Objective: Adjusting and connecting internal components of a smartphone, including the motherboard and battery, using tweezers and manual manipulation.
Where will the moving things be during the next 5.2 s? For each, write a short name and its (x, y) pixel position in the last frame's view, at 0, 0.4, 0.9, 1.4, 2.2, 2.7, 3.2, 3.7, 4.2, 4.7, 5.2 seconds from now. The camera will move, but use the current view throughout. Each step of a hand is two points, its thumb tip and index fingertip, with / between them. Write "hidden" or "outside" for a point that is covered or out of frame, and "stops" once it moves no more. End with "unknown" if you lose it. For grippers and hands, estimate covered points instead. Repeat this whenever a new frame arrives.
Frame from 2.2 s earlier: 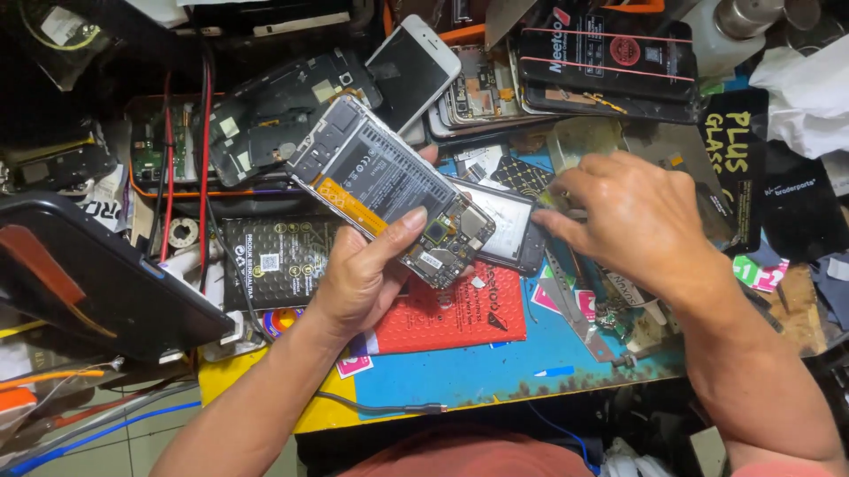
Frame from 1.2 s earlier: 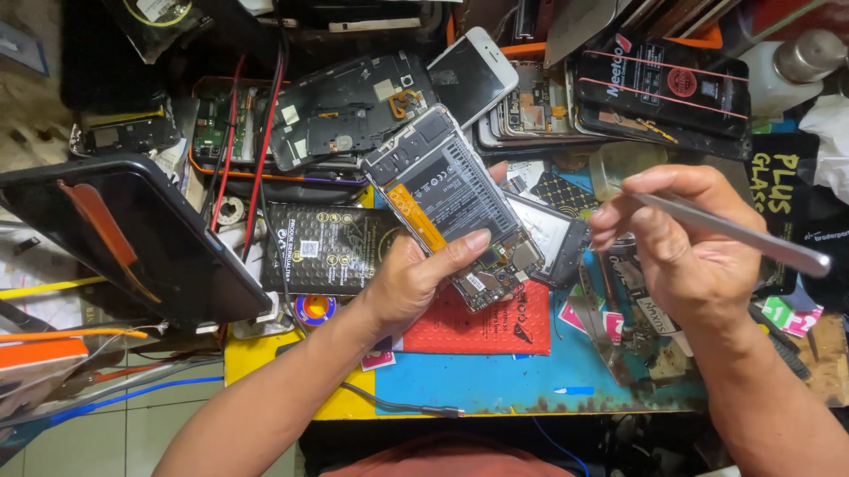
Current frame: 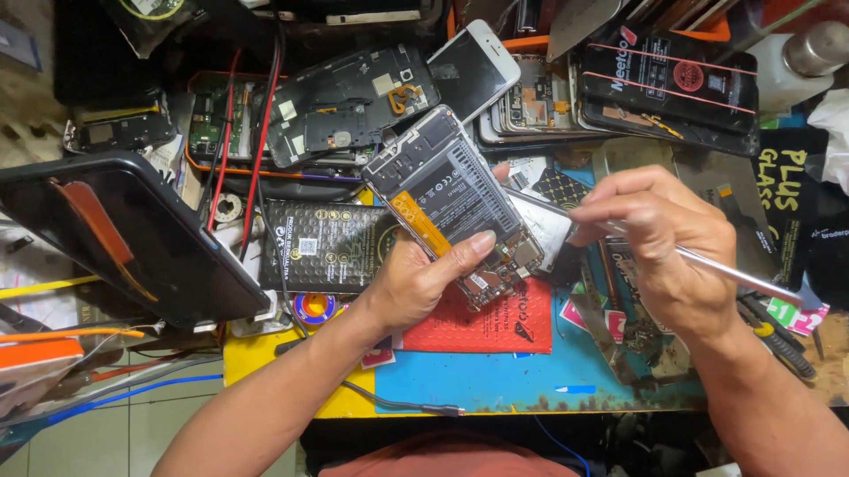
long metal tweezers: (696, 260) (662, 251) (650, 255) (647, 258) (649, 247) (612, 269) (630, 242) (655, 237) (651, 251) (650, 255) (642, 260)
right hand: (640, 220)/(581, 220) (561, 246)/(574, 223) (554, 251)/(561, 232) (552, 248)/(563, 235) (551, 243)/(560, 231) (539, 252)/(546, 228) (574, 215)/(573, 199) (559, 237)/(564, 219) (552, 243)/(563, 230) (551, 241)/(565, 228) (547, 247)/(558, 233)

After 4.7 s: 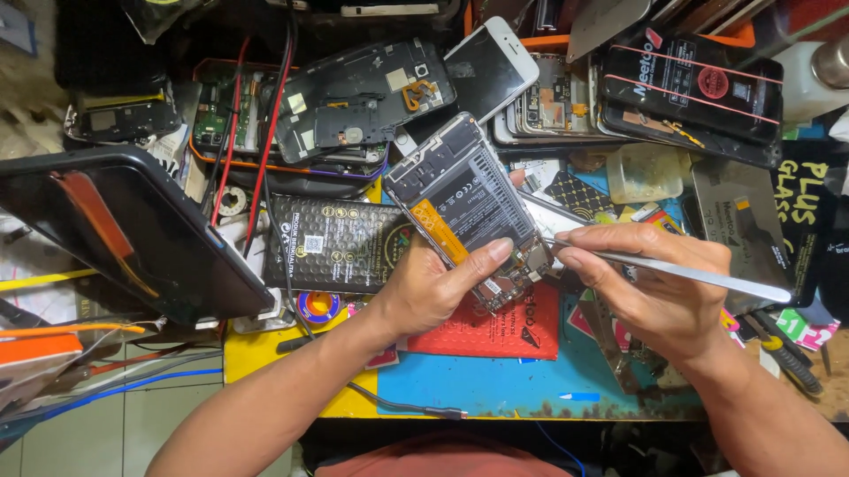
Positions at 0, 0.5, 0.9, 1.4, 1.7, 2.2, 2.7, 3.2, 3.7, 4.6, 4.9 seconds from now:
long metal tweezers: (669, 268) (659, 272) (653, 274) (686, 271) (672, 284) (668, 295) (684, 275) (687, 275) (681, 272) (671, 276) (663, 279)
right hand: (565, 249)/(580, 236) (560, 254)/(572, 241) (557, 253)/(565, 241) (581, 249)/(587, 236) (565, 258)/(579, 241) (566, 261)/(577, 251) (589, 244)/(596, 240) (579, 245)/(588, 241) (579, 245)/(587, 241) (569, 250)/(578, 239) (560, 257)/(571, 244)

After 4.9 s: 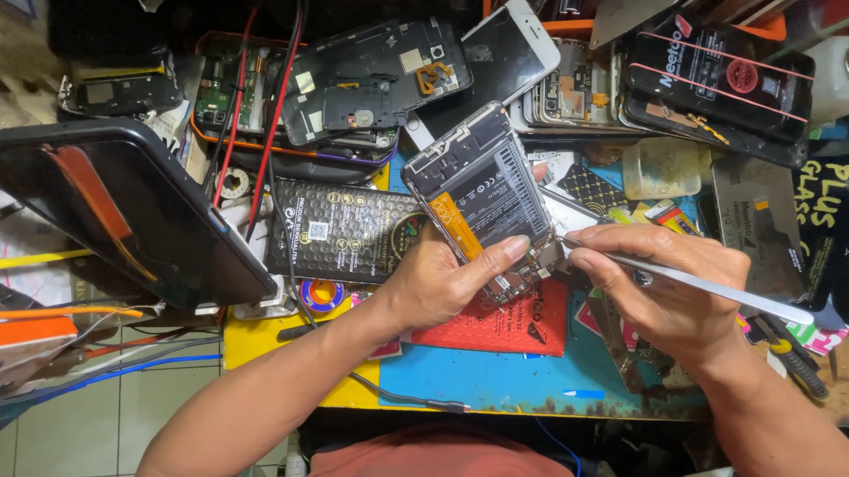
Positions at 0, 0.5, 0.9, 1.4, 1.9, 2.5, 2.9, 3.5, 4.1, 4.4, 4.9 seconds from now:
opened smartphone with exposed battery and orange flex cable: (483, 207) (482, 206) (482, 206) (487, 214) (495, 230) (488, 219) (535, 257) (546, 286) (528, 246) (532, 253) (540, 259)
long metal tweezers: (683, 278) (677, 271) (713, 266) (652, 285) (637, 294) (651, 290) (754, 266) (781, 269) (663, 213) (638, 239) (638, 238)
left hand: (522, 242)/(538, 182) (520, 241)/(538, 184) (522, 241)/(539, 177) (526, 252)/(546, 192) (537, 269)/(557, 205) (534, 262)/(552, 197) (420, 238)/(570, 252) (543, 314)/(581, 313) (529, 260)/(566, 238) (536, 271)/(560, 256) (542, 279)/(565, 256)
right hand: (575, 252)/(587, 239) (571, 247)/(582, 237) (615, 241)/(613, 231) (580, 254)/(570, 241) (574, 262)/(575, 252) (571, 256)/(564, 241) (654, 246)/(629, 235) (722, 206)/(627, 200) (628, 219)/(614, 208) (590, 248)/(595, 238) (594, 243)/(594, 243)

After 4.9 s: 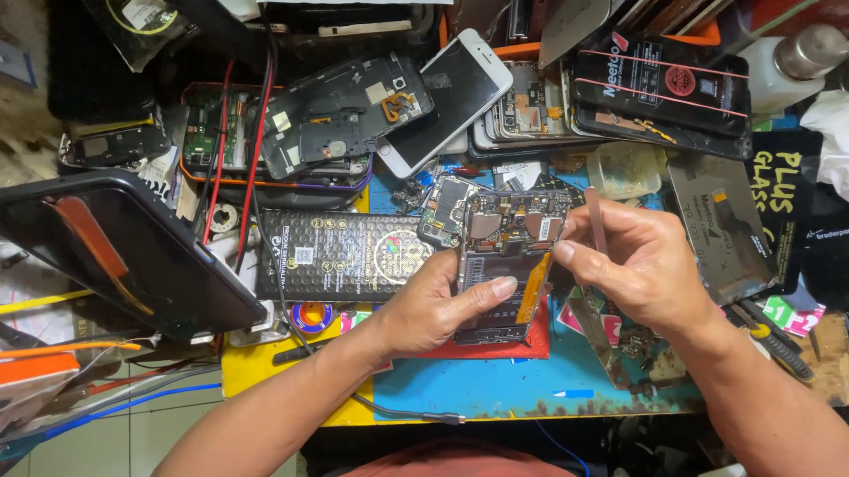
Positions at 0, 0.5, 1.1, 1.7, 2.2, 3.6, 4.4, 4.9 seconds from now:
opened smartphone with exposed battery and orange flex cable: (511, 266) (513, 270) (511, 272) (515, 277) (509, 276) (506, 299) (516, 310) (511, 306)
long metal tweezers: (600, 238) (599, 243) (598, 247) (604, 252) (604, 258) (598, 257) (604, 265) (601, 265)
left hand: (510, 284)/(533, 261) (513, 287)/(533, 274) (514, 288)/(538, 268) (515, 291)/(515, 296) (514, 288)/(529, 275) (518, 293)/(535, 232) (529, 318)/(545, 240) (529, 312)/(541, 237)
right hand: (560, 247)/(562, 247) (561, 248)/(571, 257) (559, 250)/(594, 279) (569, 251)/(566, 261) (571, 253)/(565, 259) (545, 260)/(548, 247) (554, 263)/(558, 267) (553, 259)/(553, 257)

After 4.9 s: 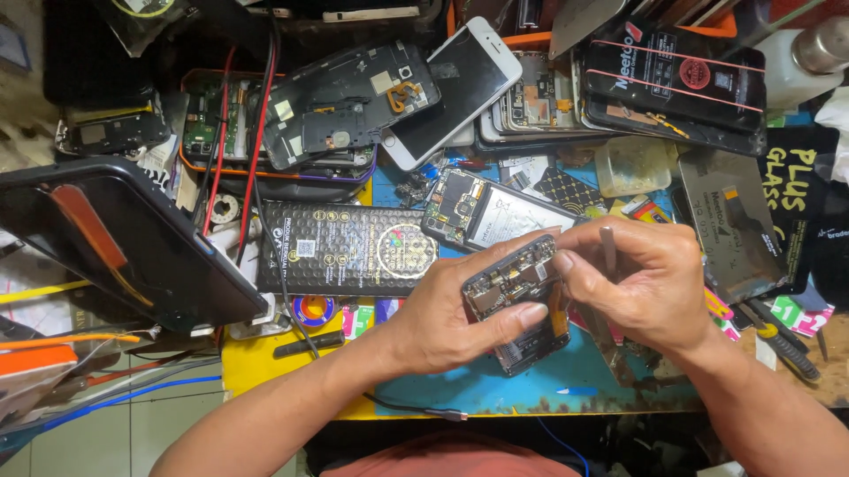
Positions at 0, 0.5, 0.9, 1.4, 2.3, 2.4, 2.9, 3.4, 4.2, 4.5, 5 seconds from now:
opened smartphone with exposed battery and orange flex cable: (517, 303) (503, 294) stops
long metal tweezers: (610, 262) (688, 253) (624, 266) (613, 276) (608, 283) (605, 284) (600, 295) stops
left hand: (536, 310)/(549, 233) (490, 239)/(496, 226) (486, 236)/(489, 224) (488, 240)/(491, 224) (483, 236)/(487, 229) stops
right hand: (561, 255)/(560, 254) (705, 249)/(634, 231) (569, 264)/(597, 251) (558, 267)/(579, 265) (554, 272)/(573, 271) (554, 272)/(569, 275) (550, 286)/(561, 288) stops

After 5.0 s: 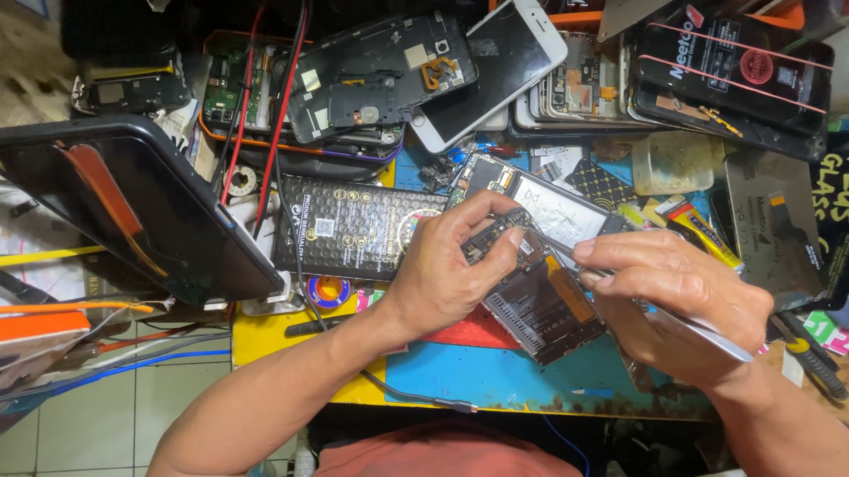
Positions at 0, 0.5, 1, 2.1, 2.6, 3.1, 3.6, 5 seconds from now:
long metal tweezers: (642, 295) (669, 288) (655, 291) (643, 294) (643, 295) (644, 295) (642, 295) hidden
right hand: (587, 278)/(606, 285) (610, 276)/(633, 269) (596, 274)/(617, 278) (587, 275)/(606, 280) (589, 277)/(607, 280) (588, 276)/(609, 280) (586, 280)/(605, 279) (576, 268)/(572, 241)

